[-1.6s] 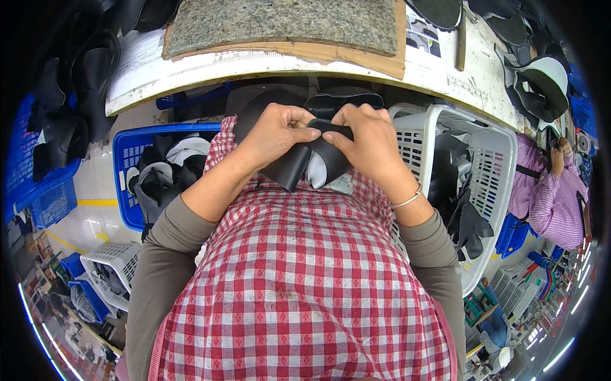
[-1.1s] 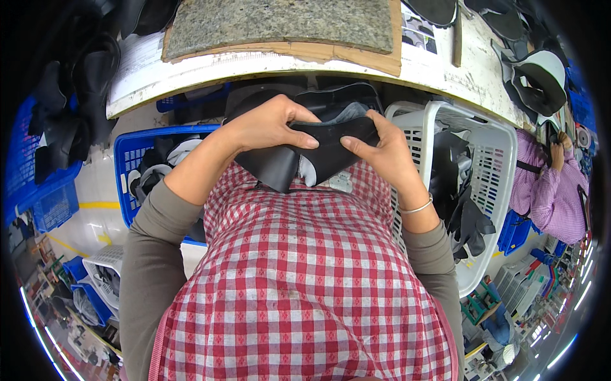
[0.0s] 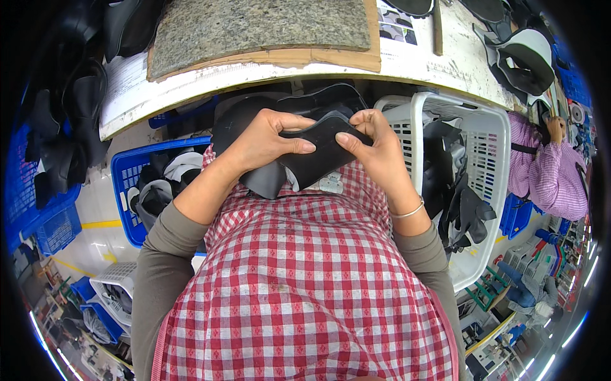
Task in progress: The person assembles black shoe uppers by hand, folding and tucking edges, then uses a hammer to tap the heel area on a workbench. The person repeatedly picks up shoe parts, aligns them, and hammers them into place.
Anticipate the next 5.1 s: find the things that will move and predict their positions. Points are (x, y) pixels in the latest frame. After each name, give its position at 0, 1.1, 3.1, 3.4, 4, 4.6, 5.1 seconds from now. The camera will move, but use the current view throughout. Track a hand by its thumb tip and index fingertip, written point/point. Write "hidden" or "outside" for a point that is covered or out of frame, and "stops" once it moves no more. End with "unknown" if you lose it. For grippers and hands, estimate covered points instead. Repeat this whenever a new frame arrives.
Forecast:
black leather shoe upper with grey lining: (296, 141) (296, 141) (316, 49) (318, 61) (182, 4) outside outside
left hand: (312, 148)/(319, 126) (332, 119)/(326, 121) (266, 68)/(255, 47) (260, 77)/(255, 37) outside outside (129, 21)/(148, 6)
right hand: (337, 136)/(351, 123) (321, 139)/(336, 127) (300, 53)/(294, 38) (315, 80)/(305, 67) (323, 37)/(312, 33) outside (265, 30)/(228, 12)

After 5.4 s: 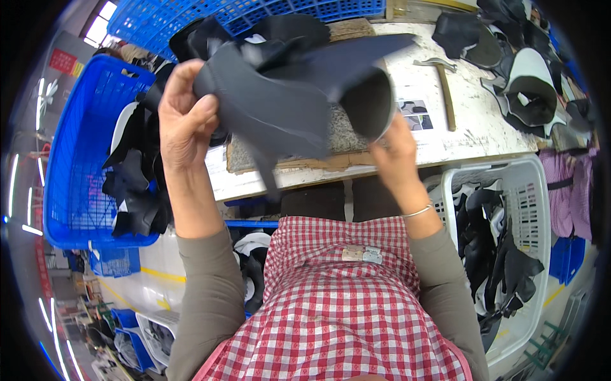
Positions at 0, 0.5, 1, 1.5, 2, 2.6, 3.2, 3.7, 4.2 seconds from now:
black leather shoe upper with grey lining: (291, 95) (352, 113) (335, 126) (334, 133) (341, 127) (336, 120) (321, 107) (311, 126) (312, 130)
left hand: (219, 103)/(213, 78) (332, 165)/(338, 157) (302, 175)/(299, 164) (304, 185)/(312, 177) (304, 181)/(319, 175) (294, 140)/(278, 122) (287, 147)/(279, 112) (294, 130)/(303, 121) (303, 133)/(312, 123)
right hand: (368, 132)/(360, 115) (374, 170)/(378, 168) (444, 124)/(431, 137) (388, 168)/(366, 184) (365, 169)/(358, 138) (344, 128)/(343, 111) (328, 89)/(328, 83) (315, 122)/(319, 117) (318, 122)/(320, 118)

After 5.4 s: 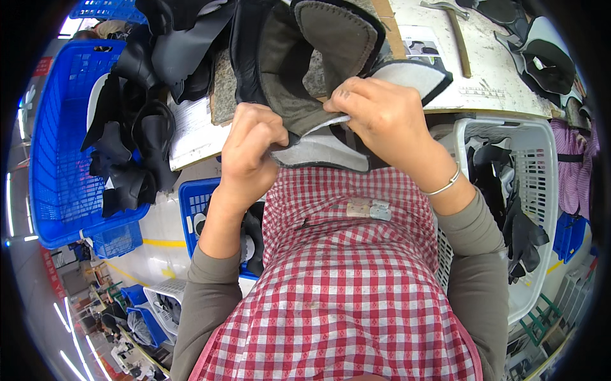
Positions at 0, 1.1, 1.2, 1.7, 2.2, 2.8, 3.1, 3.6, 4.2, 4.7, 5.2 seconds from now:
black leather shoe upper with grey lining: (315, 86) (326, 105) (326, 104) (321, 89) outside (352, 39) (365, 32) (349, 84) (356, 150) (359, 171) (353, 171)
left hand: (272, 148)/(282, 138) (306, 165)/(306, 145) (306, 165)/(306, 143) (296, 154)/(315, 136) (378, 172)/(419, 155) (348, 122)/(359, 111) (345, 90)/(367, 70) (324, 89)/(339, 87) (310, 170)/(316, 180) (320, 184)/(326, 160) (347, 192)/(357, 183)
right hand: (338, 111)/(329, 104) (358, 139)/(350, 132) (360, 140)/(352, 133) (359, 154)/(351, 138) (396, 3)/(389, 1) (419, 63)/(402, 60) (394, 62)/(386, 58) (372, 84)/(364, 80) (386, 195)/(381, 188) (379, 201)/(382, 200) (370, 195)/(378, 190)

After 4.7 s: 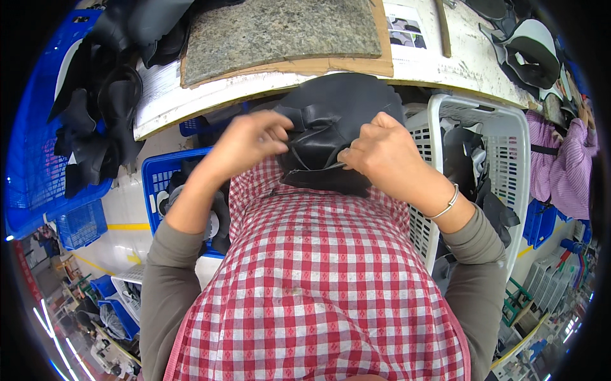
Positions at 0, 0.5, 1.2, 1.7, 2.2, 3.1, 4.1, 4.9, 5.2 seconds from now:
black leather shoe upper with grey lining: (334, 133) (327, 135) (326, 141) (328, 138) (305, 139) (344, 155) stops
left hand: (292, 147)/(300, 122) (321, 156)/(331, 148) (319, 165)/(332, 152) (328, 157)/(331, 150) (314, 114)/(306, 108) (333, 141)/(348, 134) (325, 135)/(321, 112) (333, 132)/(329, 126) (330, 132)/(325, 126)
right hand: (355, 164)/(358, 164) (345, 158)/(353, 154) (343, 162)/(354, 169) (340, 165)/(356, 168) (314, 132)/(327, 121) (351, 170)/(355, 160) (342, 153)/(357, 139) (339, 145)/(357, 142) (341, 152)/(346, 148)

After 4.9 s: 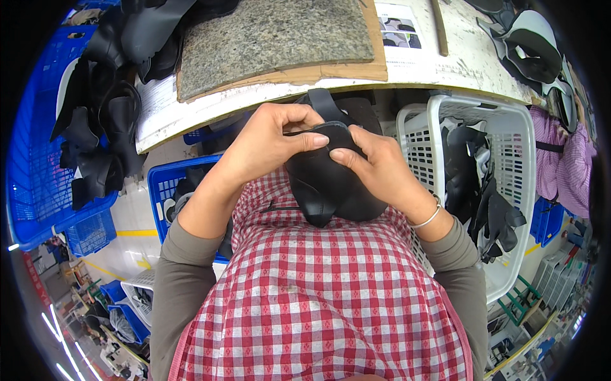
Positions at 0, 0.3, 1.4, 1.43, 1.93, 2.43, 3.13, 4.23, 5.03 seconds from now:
black leather shoe upper with grey lining: (334, 160) (336, 161) (332, 166) (332, 166) (326, 166) (259, 178) (299, 140) (307, 145) (352, 127)
left hand: (325, 144)/(321, 137) (323, 143)/(318, 136) (300, 146)/(297, 138) (301, 147)/(297, 139) (292, 139)/(290, 132) (254, 65)/(239, 70) (268, 108)/(269, 113) (279, 193)/(293, 172) (359, 160)/(363, 153)
right hand: (332, 156)/(351, 152) (334, 162)/(341, 157) (337, 148)/(330, 147) (337, 148)/(330, 148) (349, 149)/(359, 148) (309, 142)/(293, 107) (356, 164)/(357, 150) (378, 186)/(369, 166) (390, 159)/(395, 151)

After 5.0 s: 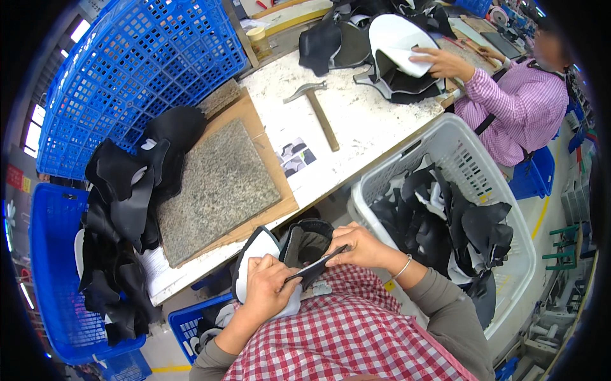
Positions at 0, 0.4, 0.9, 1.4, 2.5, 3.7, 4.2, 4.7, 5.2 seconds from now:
black leather shoe upper with grey lining: (286, 259) (284, 260) (291, 253) (290, 250) (276, 259) (274, 269) (280, 275) (284, 270) (287, 273)
left hand: (299, 281)/(298, 275) (307, 275)/(306, 268) (309, 267)/(307, 262) (305, 267)/(303, 260) (255, 261)/(238, 247) (243, 258)/(246, 258) (269, 296)/(279, 285) (278, 308)/(295, 303) (270, 273)/(273, 269)
right hand: (328, 266)/(331, 258) (318, 270)/(320, 262) (316, 264)/(321, 255) (313, 262)/(317, 254) (287, 267)/(287, 260) (265, 271)/(263, 261) (290, 273)/(285, 270) (289, 273)/(284, 267) (287, 277)/(283, 268)

